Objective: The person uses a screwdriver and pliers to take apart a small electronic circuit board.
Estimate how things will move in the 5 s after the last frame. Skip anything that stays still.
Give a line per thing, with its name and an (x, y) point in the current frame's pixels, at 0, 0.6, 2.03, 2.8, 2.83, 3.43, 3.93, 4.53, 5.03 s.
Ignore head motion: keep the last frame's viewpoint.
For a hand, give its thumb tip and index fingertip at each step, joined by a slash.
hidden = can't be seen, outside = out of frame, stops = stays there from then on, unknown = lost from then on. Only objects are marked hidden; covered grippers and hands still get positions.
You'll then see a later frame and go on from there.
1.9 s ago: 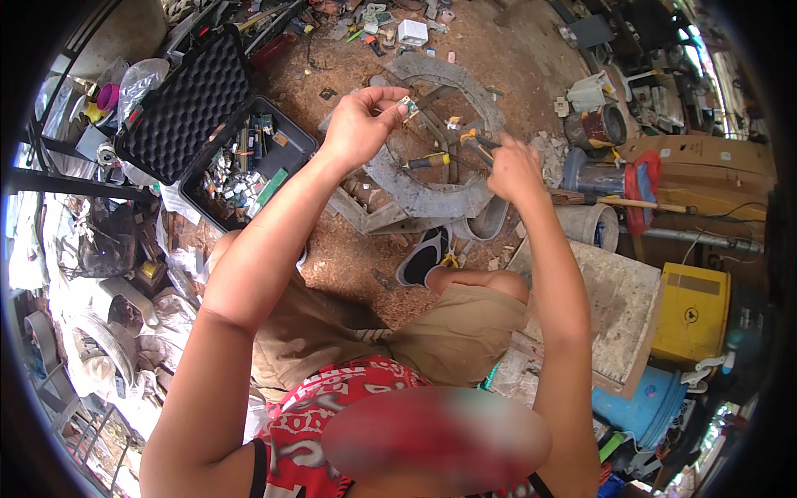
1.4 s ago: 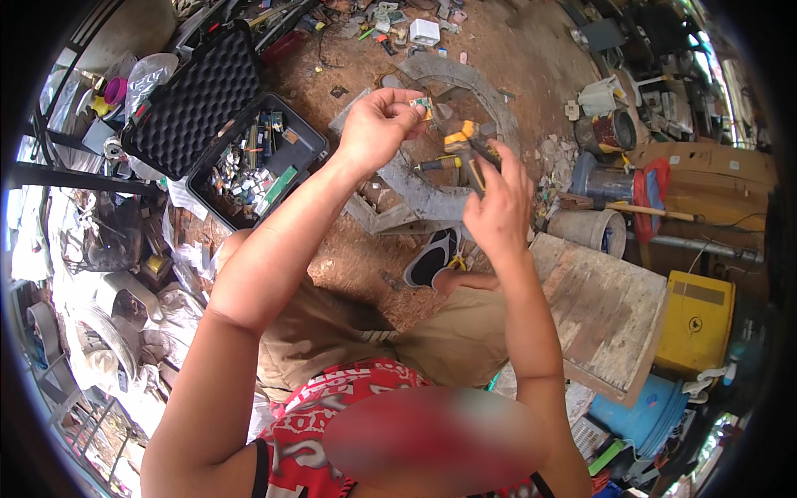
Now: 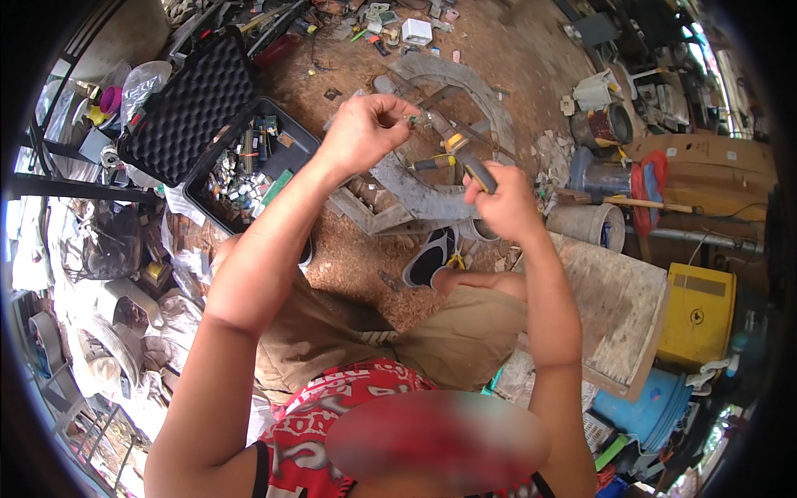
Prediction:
pliers with orange and black handles: (457, 143) (478, 141) (411, 178) stops
small green and gold circuit board: (412, 121) (419, 121) (399, 101) (445, 162) (445, 164) (542, 195) hidden hidden hidden
left hand: (408, 127)/(411, 115) (412, 120)/(417, 108) (394, 98)/(398, 89) (433, 149)/(437, 141) (432, 146)/(437, 143) (363, 76)/(368, 73) (350, 83)/(346, 78) (353, 78)/(350, 73) (367, 82)/(361, 72)
right hand: (481, 196)/(474, 193) (500, 189)/(493, 179) (417, 207)/(425, 202) (439, 175)/(450, 149) (439, 177)/(450, 151) (541, 203)/(556, 195) (456, 150)/(458, 134) (377, 111)/(365, 100) (385, 107)/(368, 100)

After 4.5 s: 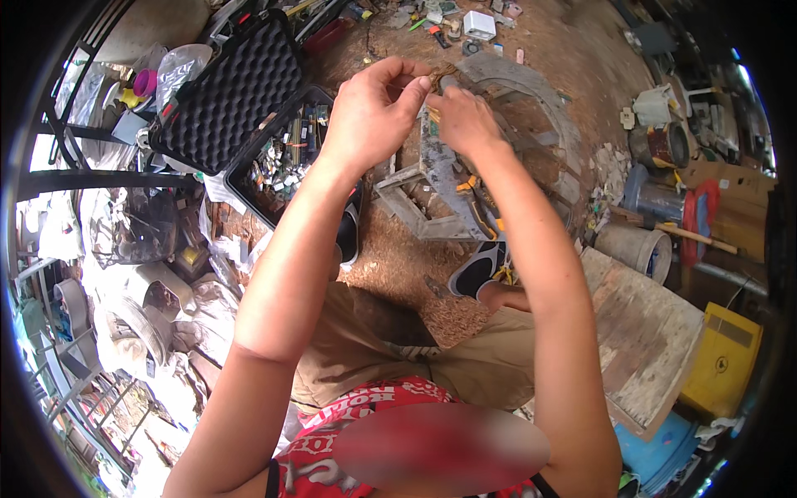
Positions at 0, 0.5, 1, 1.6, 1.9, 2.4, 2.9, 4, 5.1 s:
pliers with orange and black handles: (473, 192) (473, 192) (473, 192) (473, 192) (473, 192) (473, 192) (473, 192) (473, 192) (508, 167)
screwdriver with black and yellow handle: (493, 181) (493, 181) (493, 181) (493, 181) (514, 172) (583, 183) (503, 164) (460, 149) (460, 136)
small gold circuit module: hidden hidden (479, 161) (491, 179) (489, 178) (448, 163) (435, 172) hidden hidden
left hand: (423, 82)/(419, 74) (439, 89)/(431, 75) (480, 176)/(497, 135) (488, 183)/(490, 175) (491, 187)/(494, 171) (447, 172)/(447, 161) (435, 177)/(436, 166) (443, 173)/(432, 166) (445, 173)/(432, 166)
right hand: (442, 115)/(429, 101) (451, 112)/(433, 102) (487, 183)/(501, 135) (503, 187)/(519, 166) (519, 171)/(525, 159) (586, 184)/(620, 160) (481, 172)/(507, 140) (488, 209)/(518, 159) (514, 210)/(540, 157)

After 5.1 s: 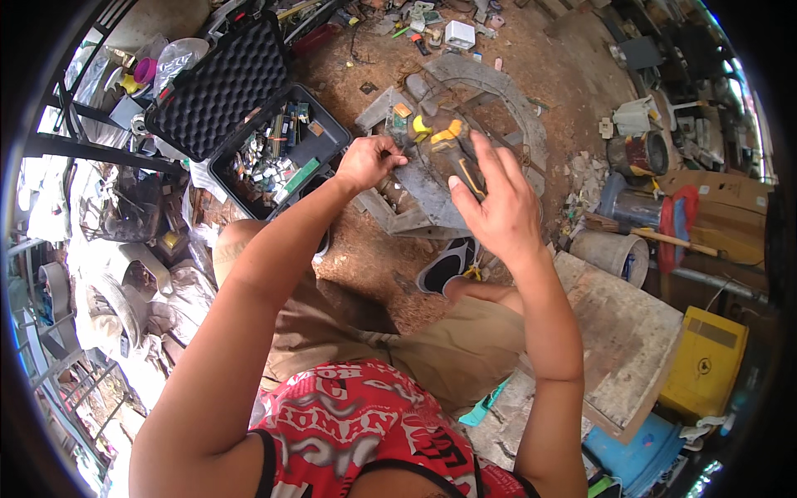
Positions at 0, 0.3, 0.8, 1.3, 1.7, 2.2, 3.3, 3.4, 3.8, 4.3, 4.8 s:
pliers with orange and black handles: (448, 141) (458, 139) (432, 192) (446, 198) stops
screwdriver with black and yellow handle: (420, 127) (417, 131) (445, 162) (460, 206) (490, 213) (470, 224) (500, 235) (501, 237) (501, 230) (517, 209) (481, 178)
small gold circuit module: hidden hidden hidden hidden (426, 137) (429, 134) (433, 146) (434, 147) (436, 146) (451, 152) (455, 161)
left hand: (405, 162)/(394, 156) (401, 163)/(392, 157) (409, 148)/(404, 144) (417, 162)/(421, 151) (431, 141)/(438, 126) (426, 134)/(433, 124) (426, 147)/(438, 132) (427, 152)/(441, 136) (433, 154)/(446, 137) (436, 146)/(456, 136) (444, 157)/(462, 146)
right hand: (456, 180)/(479, 131) (463, 183)/(491, 136) (435, 216)/(453, 186) (472, 221)/(464, 195) (487, 224)/(485, 199) (469, 235)/(471, 202) (502, 248)/(501, 213) (504, 248)/(500, 214) (503, 241)/(501, 210) (495, 208)/(511, 188) (462, 176)/(471, 166)

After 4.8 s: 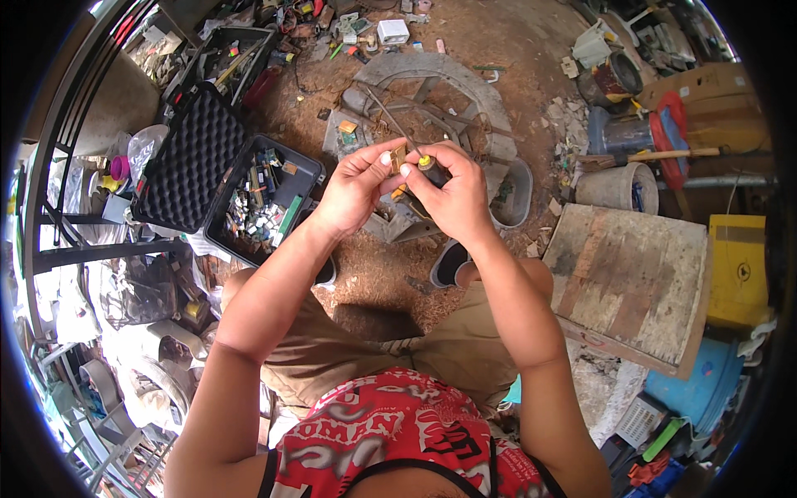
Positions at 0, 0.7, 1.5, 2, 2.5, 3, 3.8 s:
screwdriver with black and yellow handle: (427, 164) (455, 149) (460, 160) (563, 192) (449, 173) (454, 165) (420, 153)
small gold circuit module: (398, 158) (397, 151) (425, 164) hidden hidden hidden hidden
small orange circuit module: (346, 126) (346, 126) (346, 126) (346, 126) (346, 126) (322, 120) (392, 167)
left hand: (386, 158)/(403, 141) (373, 144)/(394, 144) (402, 159)/(421, 155) (331, 108)/(340, 102) (344, 137)/(333, 126) (331, 118)/(321, 119) (372, 164)/(386, 158)
right hand: (407, 169)/(414, 157) (430, 152)/(436, 148) (436, 171)/(441, 161) (550, 188)/(552, 185) (446, 186)/(443, 162) (448, 177)/(448, 159) (406, 167)/(403, 145)

